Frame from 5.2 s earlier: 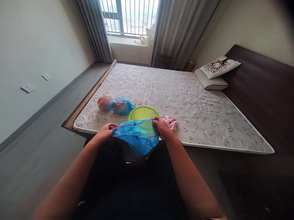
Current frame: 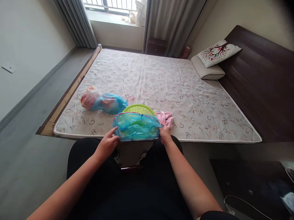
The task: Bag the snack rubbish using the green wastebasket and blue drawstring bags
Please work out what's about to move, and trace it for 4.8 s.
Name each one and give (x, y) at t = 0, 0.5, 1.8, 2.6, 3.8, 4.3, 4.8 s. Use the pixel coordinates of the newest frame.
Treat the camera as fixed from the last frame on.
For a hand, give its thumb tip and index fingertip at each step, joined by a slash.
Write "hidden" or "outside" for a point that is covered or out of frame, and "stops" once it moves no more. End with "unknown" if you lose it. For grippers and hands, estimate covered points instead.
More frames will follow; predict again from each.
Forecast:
green plastic wastebasket: (139, 117) (139, 117) (136, 128) (139, 126) (141, 128) (142, 122) (140, 125)
clear bag of orange snack rubbish: (90, 98) (90, 98) (90, 98) (90, 98) hidden hidden (117, 114)
left hand: (116, 138)/(119, 141) (115, 127)/(113, 122) (128, 119)/(127, 117) (125, 121)/(124, 125) unknown
right hand: (156, 125)/(157, 124) (168, 125)/(163, 118) (145, 115)/(145, 117) (154, 123)/(154, 123) (157, 125)/(154, 125) (157, 124)/(154, 123) (150, 125)/(148, 126)

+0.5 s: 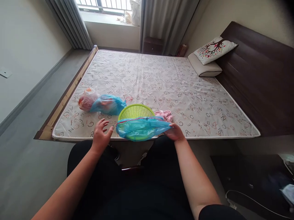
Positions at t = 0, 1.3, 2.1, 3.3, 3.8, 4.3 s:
blue drawstring bag: (142, 128) (135, 130) (139, 127) (140, 131) (141, 124) (139, 129)
green plastic wastebasket: (136, 119) (135, 128) (139, 127) (141, 129) (141, 122) (139, 125)
clear bag of orange snack rubbish: (88, 100) (88, 100) (88, 100) hidden hidden (116, 115)
left hand: (114, 128)/(112, 123) (127, 120)/(127, 118) (124, 122)/(123, 126) unknown
right hand: (168, 124)/(162, 117) (144, 115)/(145, 117) (153, 122)/(153, 123) (157, 124)/(153, 124) (156, 123)/(153, 122) (149, 125)/(147, 126)

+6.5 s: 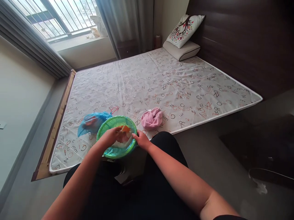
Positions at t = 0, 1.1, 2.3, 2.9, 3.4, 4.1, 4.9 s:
blue drawstring bag: (117, 139) (118, 140) (119, 140) (120, 141) (122, 142) (117, 138) (105, 151)
green plastic wastebasket: (117, 137) (117, 138) (118, 138) (119, 140) (120, 141) (115, 137) (104, 149)
clear bag of orange snack rubbish: (122, 136) (120, 137) (120, 137) (121, 138) (122, 139) (118, 136) (112, 147)
left hand: (117, 131)/(117, 130) (102, 144)/(105, 139) (102, 145)/(107, 144) (103, 148)/(107, 143) (98, 149)/(105, 142) (104, 153)/(104, 152) (97, 159)/(93, 147)
right hand: (132, 134)/(133, 136) (132, 134)/(135, 136) (132, 134)/(134, 135) (134, 136)/(135, 137) (136, 136)/(139, 138) (132, 141)/(136, 138) (118, 158)/(124, 155)

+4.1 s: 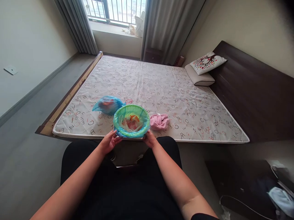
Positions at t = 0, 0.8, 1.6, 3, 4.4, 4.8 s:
blue drawstring bag: (131, 123) (123, 129) (116, 128) (125, 129) (130, 121) (128, 123)
green plastic wastebasket: (131, 122) (126, 125) (119, 125) (126, 129) (130, 123) (130, 123)
clear bag of orange snack rubbish: (132, 123) (128, 128) (122, 128) (127, 131) (132, 125) (130, 125)
left hand: (119, 131)/(117, 131) (119, 131)/(114, 121) (101, 128)/(99, 124) (110, 114)/(106, 111) (113, 122)/(113, 123) (116, 127)/(111, 127)
right hand: (143, 131)/(145, 130) (132, 138)/(134, 139) (133, 132)/(135, 131) (136, 139)/(141, 136) (145, 135)/(140, 140) (147, 119)/(147, 121)

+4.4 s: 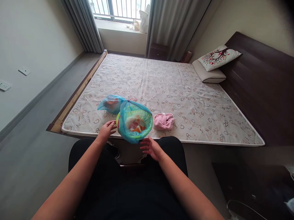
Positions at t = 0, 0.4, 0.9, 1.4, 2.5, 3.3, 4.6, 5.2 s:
blue drawstring bag: (134, 121) (132, 123) (131, 123) (134, 121) (138, 126) (136, 128) (134, 131) (129, 131)
left hand: (117, 122)/(117, 122) (120, 126)/(115, 127) (109, 118)/(102, 114) (105, 107)/(104, 99) (136, 126)/(135, 112) (137, 126)/(140, 126) (135, 118)/(134, 118) (138, 127)/(137, 127)
right hand: (148, 135)/(144, 140) (151, 119)/(151, 120) (156, 111)/(158, 110) (157, 107)/(158, 103) (145, 94)/(145, 94) (144, 107)/(143, 106) (138, 121)/(141, 121) (136, 127)/(132, 119)

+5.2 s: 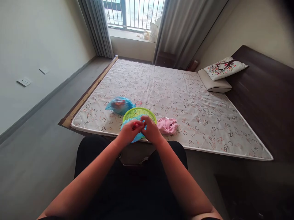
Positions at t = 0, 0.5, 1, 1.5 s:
left hand: (144, 127)/(143, 127) (139, 124)/(140, 124) (125, 123)/(123, 126) (118, 122)/(116, 122)
right hand: (141, 127)/(139, 120) (142, 124)/(141, 116) (164, 114)/(166, 116) (163, 120)/(165, 120)

